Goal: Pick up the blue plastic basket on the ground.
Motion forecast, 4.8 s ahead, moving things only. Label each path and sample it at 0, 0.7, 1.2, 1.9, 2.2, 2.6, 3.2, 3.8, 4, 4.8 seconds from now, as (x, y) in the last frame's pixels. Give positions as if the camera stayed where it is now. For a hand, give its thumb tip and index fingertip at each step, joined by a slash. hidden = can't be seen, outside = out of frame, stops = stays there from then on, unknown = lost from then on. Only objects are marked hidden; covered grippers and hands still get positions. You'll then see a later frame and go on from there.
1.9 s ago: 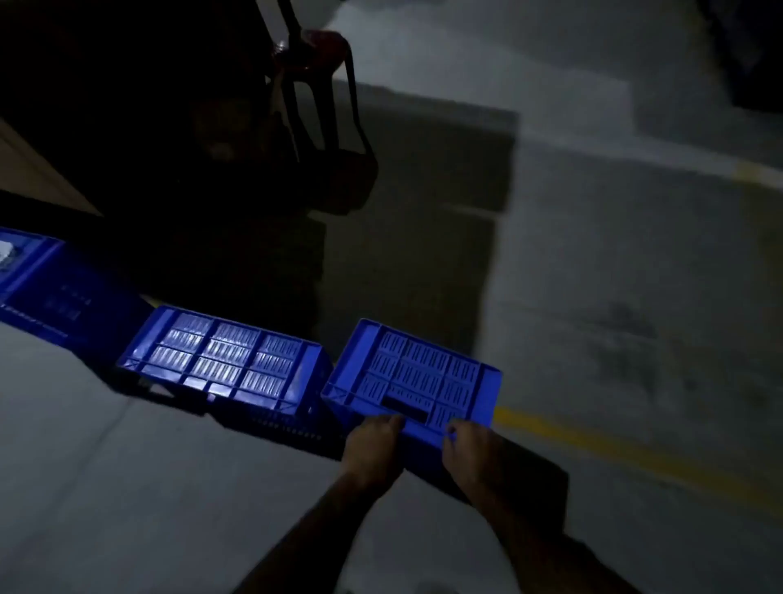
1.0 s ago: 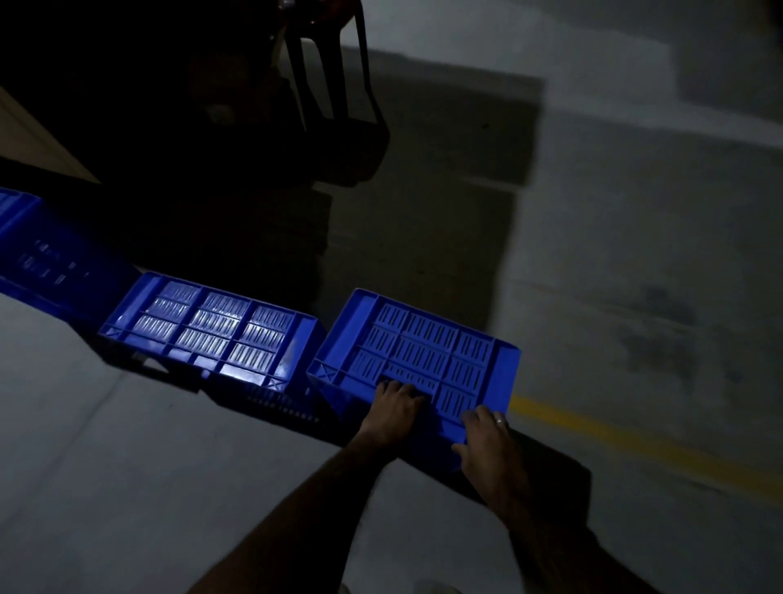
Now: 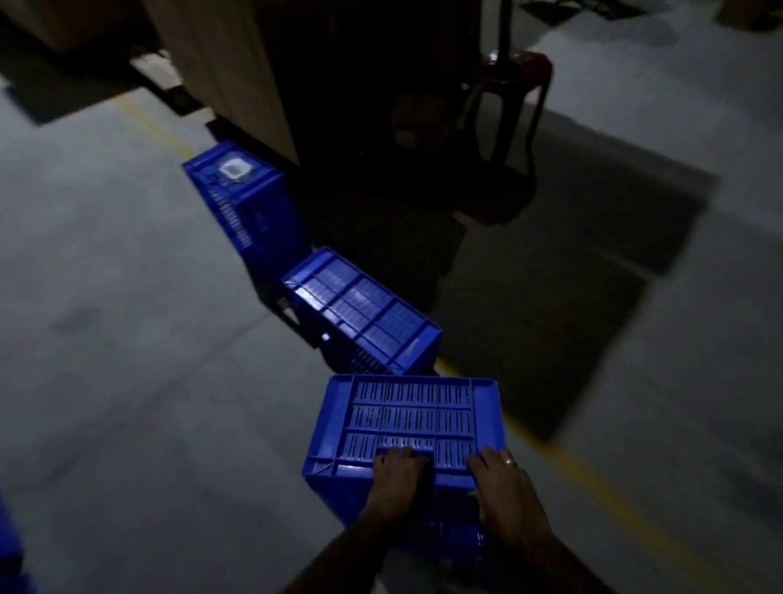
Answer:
blue plastic basket: (406, 459) (68, 496) (74, 413) (138, 404) (134, 417) (163, 433) (171, 432) (44, 355) (39, 327) (119, 341)
left hand: (426, 481)/(427, 466) (95, 478)/(100, 466) (68, 391)/(70, 398) (74, 410)/(75, 416) (48, 431)/(54, 440) (62, 475)/(67, 478) (49, 483)/(56, 495) outside outside (8, 378)/(14, 376)
right hand: (467, 490)/(462, 454) (132, 453)/(120, 419) (135, 354)/(133, 351) (95, 358)/(90, 351) (140, 374)/(147, 370) (222, 375)/(227, 371) (213, 370)/(225, 367) (96, 272)/(118, 272) (93, 248)/(110, 251) (157, 290)/(156, 291)

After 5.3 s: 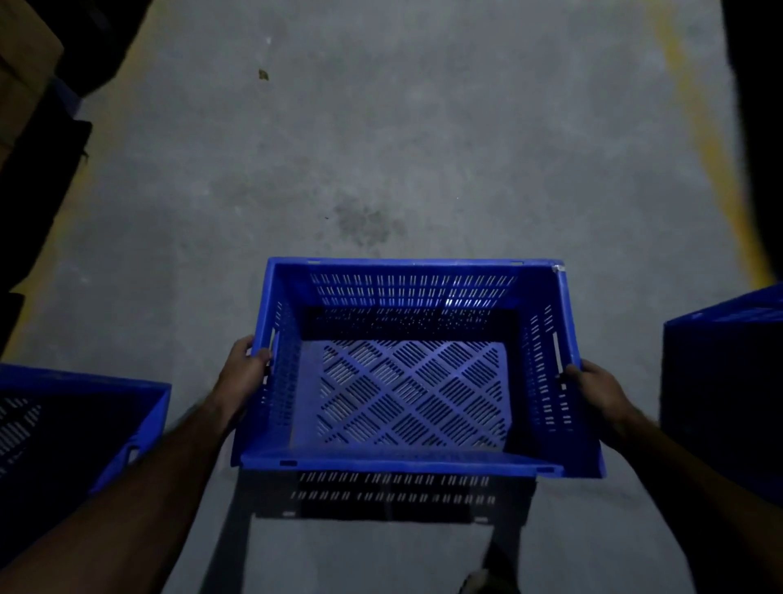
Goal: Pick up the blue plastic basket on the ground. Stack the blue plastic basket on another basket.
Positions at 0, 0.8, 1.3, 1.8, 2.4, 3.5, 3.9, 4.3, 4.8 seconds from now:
right hand: (565, 373)/(556, 364) (582, 373)/(583, 370) unknown

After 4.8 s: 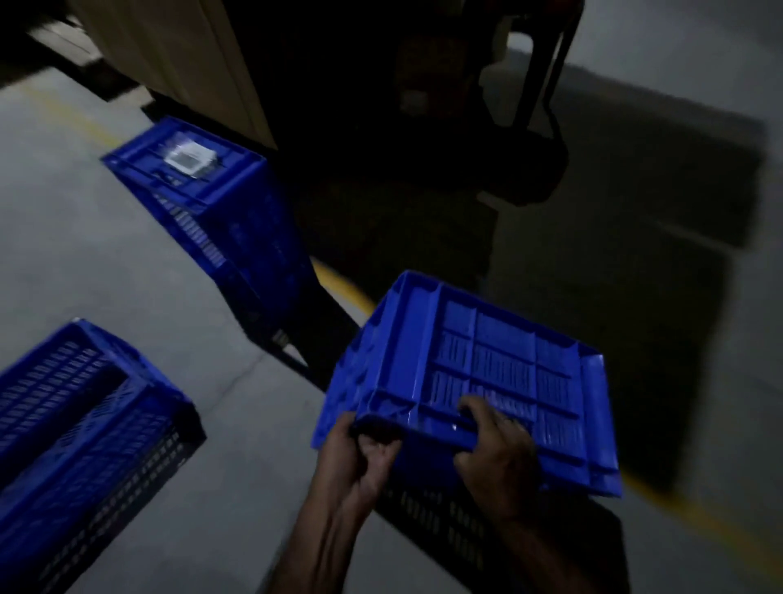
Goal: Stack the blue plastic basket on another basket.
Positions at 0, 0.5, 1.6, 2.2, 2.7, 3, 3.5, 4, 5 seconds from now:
blue plastic basket: (465, 392) (382, 450) (363, 501) (321, 477) (231, 562) outside outside (1, 476) (8, 424)
left hand: (370, 414)/(379, 404) (247, 575)/(256, 556) outside/(384, 558) (318, 499)/(308, 481) unknown
right hand: (458, 463)/(457, 405) (354, 570)/(326, 494) outside/(406, 529) (446, 511)/(466, 453) unknown

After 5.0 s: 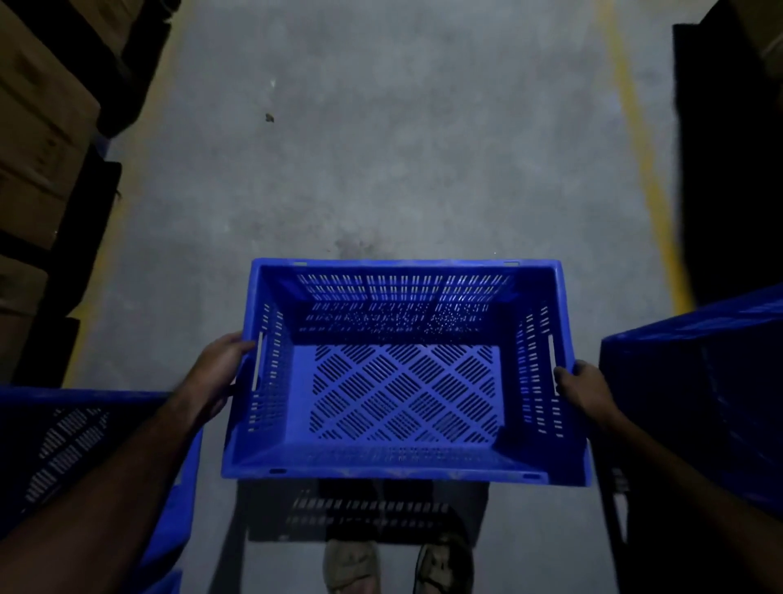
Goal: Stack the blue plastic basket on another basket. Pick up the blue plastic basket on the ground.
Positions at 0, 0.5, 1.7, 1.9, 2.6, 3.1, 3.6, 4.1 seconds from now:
blue plastic basket: (406, 371) (406, 368) (391, 357) stops
blue plastic basket with barcode label: (703, 398) (703, 398) (703, 398) (703, 398) (703, 398) (703, 398) (703, 398) (736, 366)
left hand: (259, 346)/(273, 338) (257, 357)/(263, 354) unknown

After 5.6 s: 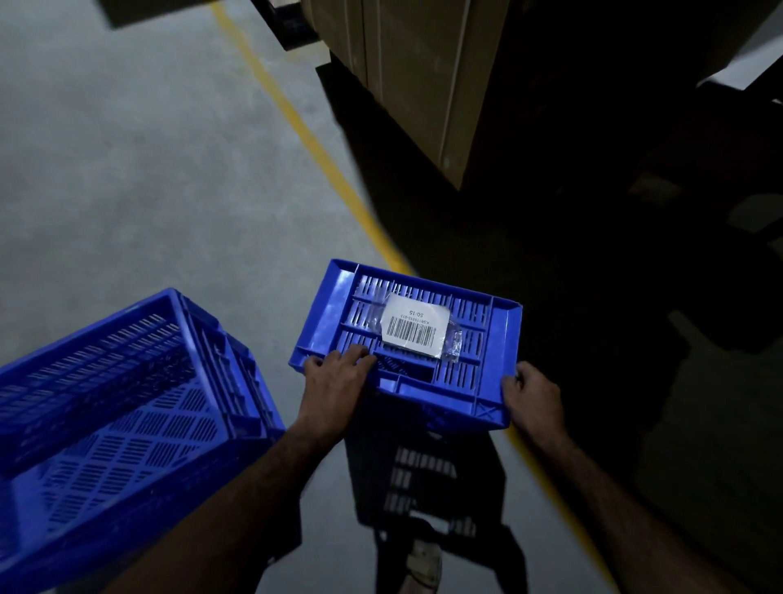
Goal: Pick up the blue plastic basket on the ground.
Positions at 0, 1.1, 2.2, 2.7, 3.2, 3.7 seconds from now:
blue plastic basket with barcode label: (410, 349) outside outside outside outside outside
left hand: (366, 389)/(371, 354) outside outside outside outside outside
right hand: (505, 374)/(504, 383) outside outside outside outside outside

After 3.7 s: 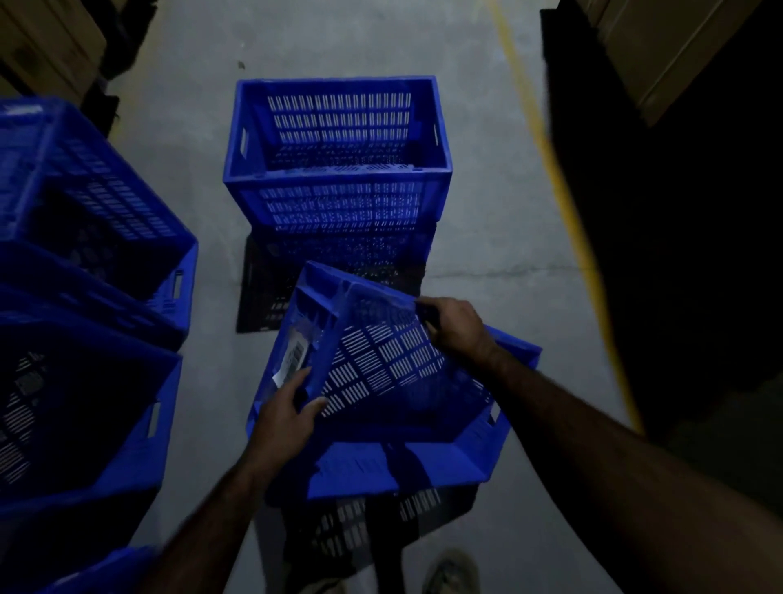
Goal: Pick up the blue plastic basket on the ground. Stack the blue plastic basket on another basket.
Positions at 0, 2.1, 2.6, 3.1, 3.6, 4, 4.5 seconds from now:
blue plastic basket with barcode label: (385, 386) (277, 14) outside outside outside (316, 2) outside
left hand: (324, 399)/(308, 368) (11, 101)/(6, 107) outside outside/(175, 4) (202, 31)/(187, 31) (205, 31)/(196, 34) (200, 21)/(200, 34)
right hand: (427, 323)/(416, 309) (594, 34)/(589, 51) outside (456, 7)/(451, 1) (447, 34)/(441, 21) (449, 39)/(445, 36) (445, 40)/(451, 53)

